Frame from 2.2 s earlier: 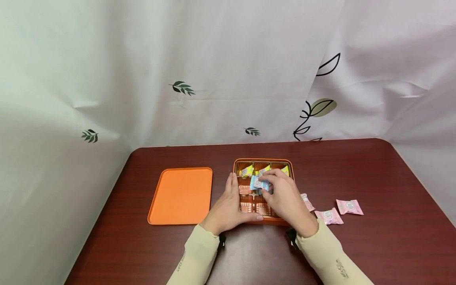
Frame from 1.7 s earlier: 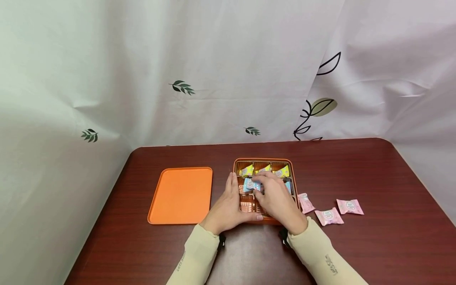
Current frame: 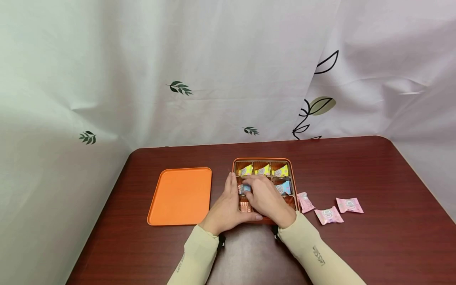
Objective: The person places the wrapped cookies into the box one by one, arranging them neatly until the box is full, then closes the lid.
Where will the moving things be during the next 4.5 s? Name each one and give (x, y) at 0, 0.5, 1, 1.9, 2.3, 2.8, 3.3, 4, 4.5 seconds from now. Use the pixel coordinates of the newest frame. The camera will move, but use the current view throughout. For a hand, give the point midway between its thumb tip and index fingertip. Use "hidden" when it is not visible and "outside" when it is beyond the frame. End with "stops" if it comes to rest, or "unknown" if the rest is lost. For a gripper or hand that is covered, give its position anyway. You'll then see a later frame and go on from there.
right hand: (241, 189) (243, 186) (256, 185) (309, 185) (333, 192) (351, 204) (349, 209) (352, 210) (353, 209)

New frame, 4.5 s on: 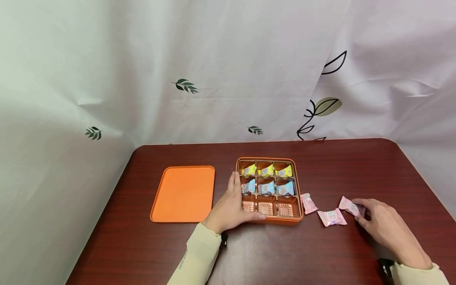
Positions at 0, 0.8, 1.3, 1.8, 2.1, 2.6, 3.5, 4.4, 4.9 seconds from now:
pink wrapped cookie: (351, 207) (351, 204) (348, 200) (344, 198) (339, 197) (327, 197) (309, 202) (298, 204) (293, 206)
right hand: (357, 212) (358, 211) (354, 206) (350, 203) (344, 202) (332, 202) (312, 205) (300, 206) (295, 209)

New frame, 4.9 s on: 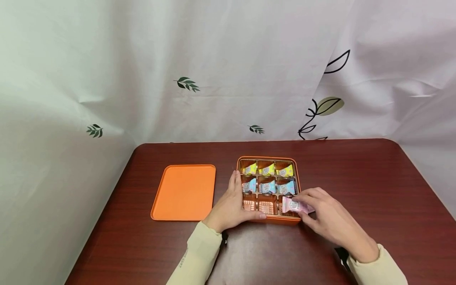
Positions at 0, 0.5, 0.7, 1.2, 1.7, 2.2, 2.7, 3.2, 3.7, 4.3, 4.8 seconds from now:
right hand: (295, 208) (292, 207) (291, 206) (284, 208) (285, 208) (288, 210) (293, 207) (302, 201) (323, 203) (333, 213) (335, 220)

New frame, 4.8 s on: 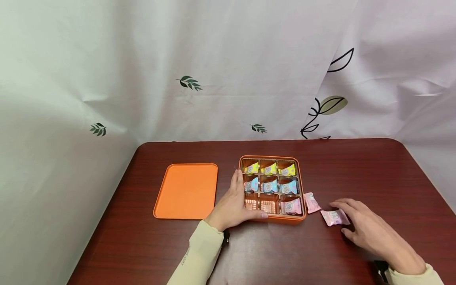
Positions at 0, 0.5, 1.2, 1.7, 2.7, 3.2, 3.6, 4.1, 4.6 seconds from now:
pink wrapped cookie: (335, 218) (335, 218) (334, 217) (334, 215) (333, 212) (330, 207) (327, 205) (320, 202) (314, 201)
right hand: (338, 220) (337, 222) (338, 223) (340, 222) (339, 220) (335, 213) (332, 210) (326, 208) (319, 206)

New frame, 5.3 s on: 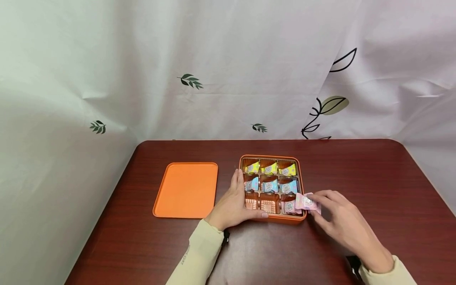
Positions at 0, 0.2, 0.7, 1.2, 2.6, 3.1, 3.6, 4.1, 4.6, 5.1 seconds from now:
pink wrapped cookie: (307, 203) (306, 202) (298, 202) (289, 204) (273, 203) stops
right hand: (311, 206) (308, 205) (300, 205) (290, 207) (272, 206) (269, 206) (267, 205) (266, 206) (267, 206) (274, 202)

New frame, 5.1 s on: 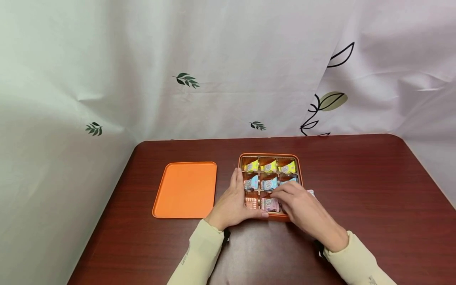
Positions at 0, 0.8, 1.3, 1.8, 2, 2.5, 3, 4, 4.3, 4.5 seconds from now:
right hand: (273, 200) (304, 189) (312, 197) (311, 201) (311, 201) (309, 204) (310, 203) (311, 198) (313, 195) (317, 192)

